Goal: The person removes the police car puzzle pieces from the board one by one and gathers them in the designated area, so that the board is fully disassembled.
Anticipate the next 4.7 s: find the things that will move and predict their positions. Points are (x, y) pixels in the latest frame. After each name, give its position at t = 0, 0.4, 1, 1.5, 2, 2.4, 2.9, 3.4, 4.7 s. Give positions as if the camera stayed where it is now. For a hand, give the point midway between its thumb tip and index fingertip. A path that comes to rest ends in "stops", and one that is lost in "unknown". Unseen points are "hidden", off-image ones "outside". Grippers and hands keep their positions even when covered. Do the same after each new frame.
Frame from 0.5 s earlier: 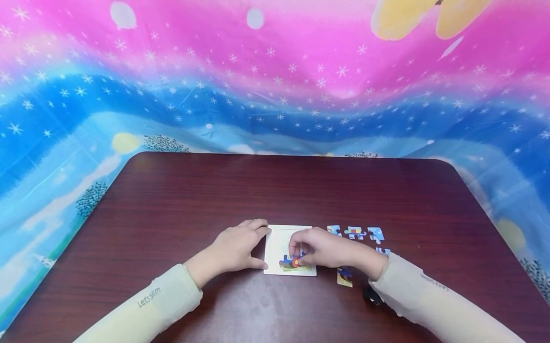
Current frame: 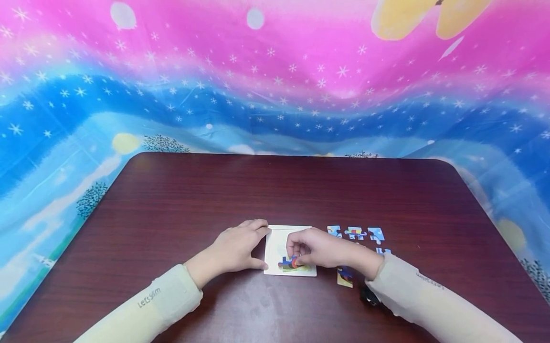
blue and yellow puzzle edge piece: (289, 263) (292, 259) (298, 252) (307, 246) (324, 246) (339, 248) (357, 258) (366, 271) (366, 278)
right hand: (297, 263) (299, 258) (304, 252) (315, 246) (332, 244) (348, 249) (364, 257) (374, 267) (373, 267)

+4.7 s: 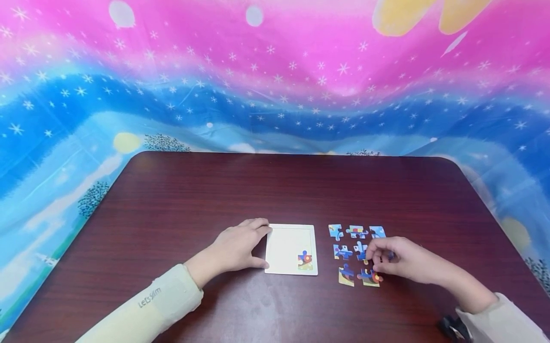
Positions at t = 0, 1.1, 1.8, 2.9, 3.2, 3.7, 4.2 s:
blue and yellow puzzle corner piece: (305, 259) (305, 259) (306, 261) (306, 260) (306, 260) (307, 259) (317, 255)
right hand: (374, 266) (322, 249) (308, 255) (310, 255) (309, 255) (310, 253) (320, 249)

